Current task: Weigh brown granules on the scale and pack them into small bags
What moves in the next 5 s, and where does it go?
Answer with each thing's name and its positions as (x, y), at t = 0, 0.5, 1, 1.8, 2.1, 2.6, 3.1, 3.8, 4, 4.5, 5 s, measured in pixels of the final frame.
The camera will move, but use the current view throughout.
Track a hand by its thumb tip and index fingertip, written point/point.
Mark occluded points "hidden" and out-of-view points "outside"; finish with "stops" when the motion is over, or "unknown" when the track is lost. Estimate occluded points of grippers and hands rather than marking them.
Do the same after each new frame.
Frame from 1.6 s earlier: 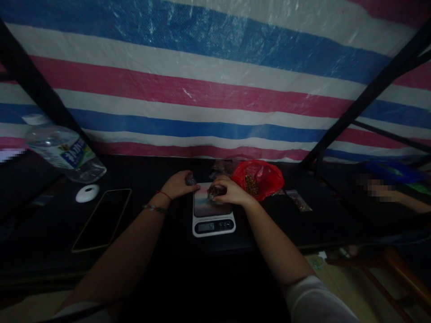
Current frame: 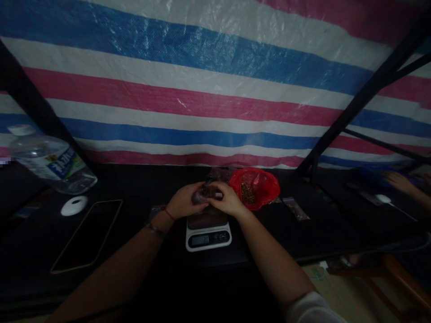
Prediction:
small clear plastic bag: (199, 196) (199, 196) (195, 193) (177, 194) (179, 197) (192, 183) (202, 183) (213, 183) stops
small clear measuring cup: (209, 191) (209, 193) (207, 194) (207, 204) stops
left hand: (207, 205)/(206, 183) (208, 205)/(207, 184) (205, 198)/(203, 181) (172, 176)/(194, 177) (175, 179)/(191, 187) (170, 176)/(187, 177) unknown
right hand: (209, 199)/(207, 188) (207, 200)/(205, 190) (210, 197)/(206, 183) (208, 195)/(205, 182) (187, 193)/(184, 191) (191, 180)/(189, 180) (188, 186)/(183, 181) (224, 182)/(222, 184) (250, 180)/(247, 183) (245, 200)/(240, 191) (246, 195)/(240, 190)

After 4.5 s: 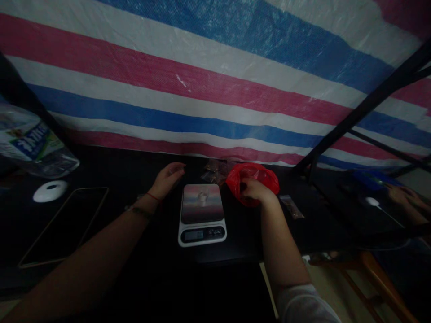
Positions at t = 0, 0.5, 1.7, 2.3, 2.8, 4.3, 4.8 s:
right hand: (242, 195)/(237, 186) (243, 191)/(237, 185) (245, 188)/(238, 184) (221, 184)/(213, 183) (205, 191)/(199, 191) (200, 181)/(190, 183) (247, 191)/(242, 185)

